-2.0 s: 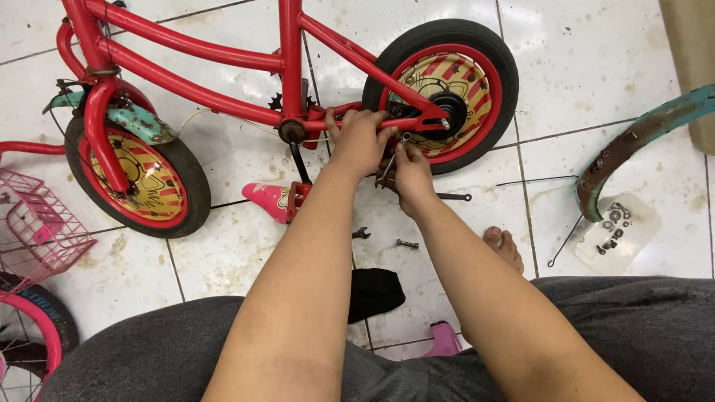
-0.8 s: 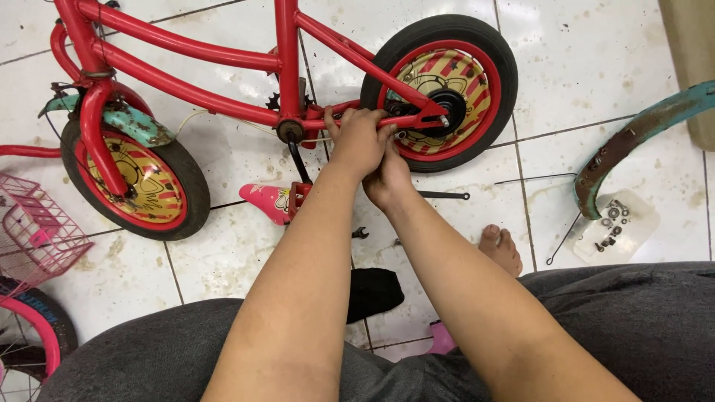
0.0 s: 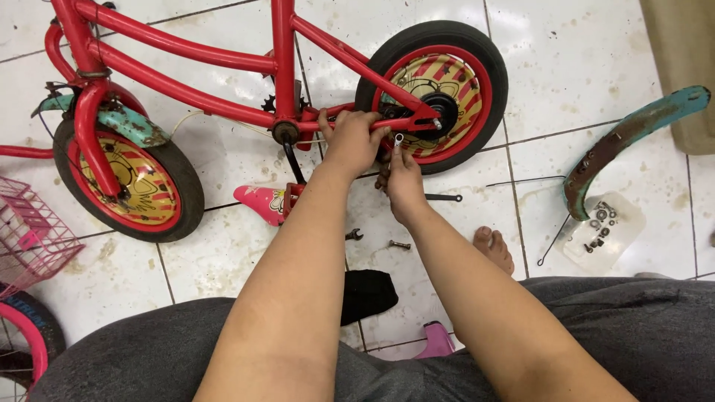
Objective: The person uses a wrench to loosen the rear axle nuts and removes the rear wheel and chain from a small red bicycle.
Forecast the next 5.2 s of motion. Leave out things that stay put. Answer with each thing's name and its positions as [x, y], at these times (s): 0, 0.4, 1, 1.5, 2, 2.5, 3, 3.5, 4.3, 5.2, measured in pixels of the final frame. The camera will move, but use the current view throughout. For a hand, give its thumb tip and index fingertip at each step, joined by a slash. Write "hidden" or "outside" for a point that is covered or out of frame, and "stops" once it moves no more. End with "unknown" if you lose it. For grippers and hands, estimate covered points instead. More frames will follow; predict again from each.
small silver wrench: [397, 151] [415, 153] [415, 144] [403, 148] [388, 144] [386, 151] [412, 148] [412, 146] [419, 141] [406, 148]
right hand: [399, 146]/[383, 156] [412, 154]/[413, 155] [415, 140]/[421, 147] [401, 142]/[399, 157] [388, 140]/[374, 141] [377, 157]/[370, 155] [413, 148]/[414, 149] [412, 143]/[416, 144] [411, 137]/[437, 137] [405, 140]/[403, 156]

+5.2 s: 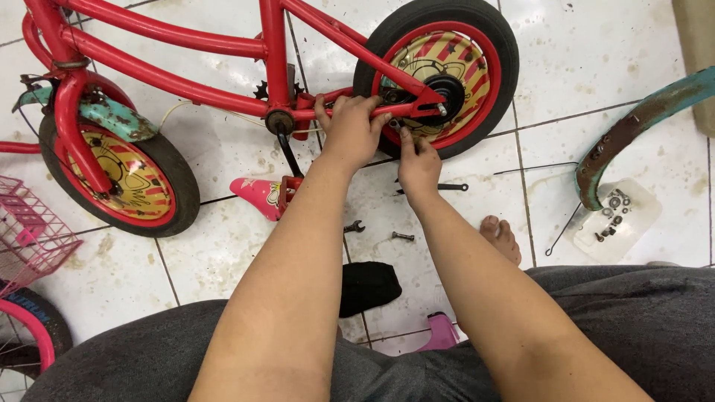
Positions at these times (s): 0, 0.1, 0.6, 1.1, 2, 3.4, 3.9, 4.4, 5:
small silver wrench: [406, 136] [405, 137] [401, 136] [408, 132] [421, 129] [390, 139] [391, 125] [390, 125] [390, 133]
right hand: [405, 128]/[403, 145] [403, 127]/[405, 140] [401, 130]/[398, 145] [406, 129]/[414, 142] [425, 141]/[440, 126] [383, 142]/[377, 146] [371, 122]/[374, 125] [366, 122]/[370, 127] [369, 124]/[376, 132]

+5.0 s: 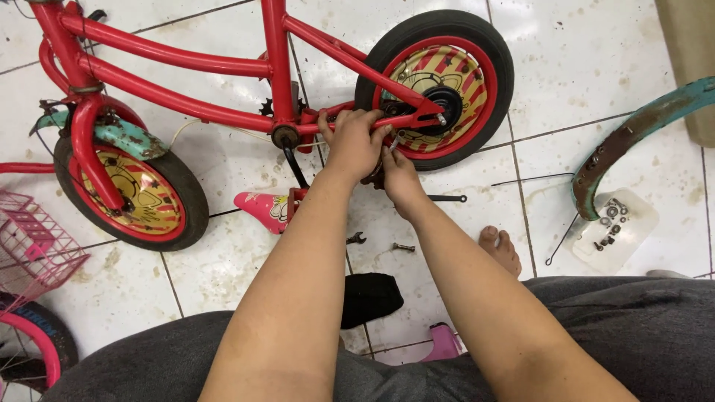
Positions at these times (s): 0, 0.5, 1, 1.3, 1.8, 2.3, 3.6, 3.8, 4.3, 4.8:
small silver wrench: [392, 147] [410, 147] [404, 152] [393, 144] [394, 147] [392, 138] [391, 146] [389, 151] [398, 150] [408, 150]
right hand: [372, 140]/[379, 147] [407, 153]/[412, 158] [406, 156]/[390, 169] [393, 147]/[379, 154] [387, 146]/[380, 146] [384, 134]/[375, 137] [385, 141]/[383, 149] [382, 147]/[387, 151] [391, 155]/[393, 166] [406, 160]/[408, 161]

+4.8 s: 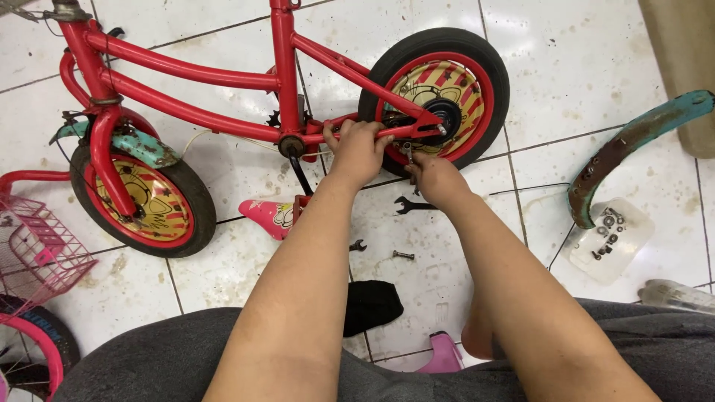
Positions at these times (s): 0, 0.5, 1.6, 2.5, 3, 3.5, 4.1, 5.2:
small silver wrench: [410, 159] [442, 152] [402, 149] [413, 156] [418, 153] [410, 155] [422, 162] [411, 156]
right hand: [409, 168]/[410, 169] [450, 162]/[443, 154] [393, 142]/[398, 145] [409, 155]/[409, 157] [419, 156]/[414, 151] [412, 155]/[405, 156] [398, 156]/[406, 159] [390, 150]/[395, 155]

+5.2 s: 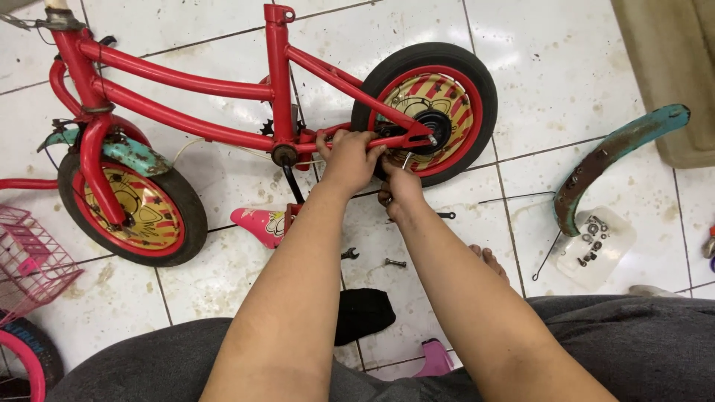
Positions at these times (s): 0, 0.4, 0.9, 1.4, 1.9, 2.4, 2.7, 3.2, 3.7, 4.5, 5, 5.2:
small silver wrench: [406, 163] [409, 166] [404, 163] [403, 178] [415, 178] [422, 175] [427, 180] [422, 175] stops
small red bicycle: [283, 119] [283, 120] [282, 121] [281, 118] [285, 117] [303, 129] stops
left hand: [379, 146]/[374, 138] [380, 147]/[375, 138] [379, 149]/[376, 140] [379, 147]/[374, 135] [356, 160]/[352, 137] [393, 185]/[391, 173] [415, 181]/[403, 164] [421, 178]/[409, 160] [398, 158]/[407, 160] [382, 149]/[408, 165] [379, 148]/[398, 158] [375, 145]/[389, 159]
right hand: [384, 158]/[390, 163] [389, 157]/[394, 161] [383, 163]/[388, 167] [387, 163]/[386, 172] [393, 168]/[395, 178] [422, 181]/[423, 179] [432, 189]/[430, 183] [427, 179]/[423, 177] [425, 174]/[422, 175] stops

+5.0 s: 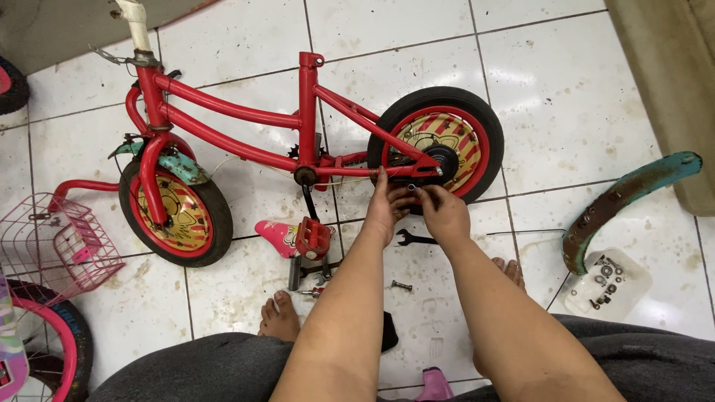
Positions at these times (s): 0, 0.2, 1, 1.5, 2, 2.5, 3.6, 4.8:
small silver wrench: [420, 192] [420, 193] [424, 188] [435, 189] [442, 188] [448, 190] [442, 188] [472, 196]
left hand: [380, 168]/[400, 180] [376, 165]/[392, 180] [379, 160]/[393, 177] [391, 165]/[395, 181] [415, 184]/[405, 186] [415, 187]/[402, 192] [419, 184]/[413, 188] [423, 184]/[415, 183]
right hand: [422, 192]/[422, 194] [423, 193]/[422, 194] [420, 190]/[434, 188] [426, 191]/[446, 179] [430, 189]/[456, 179] [433, 192]/[452, 192] [447, 191]/[450, 184] [458, 199]/[470, 195]

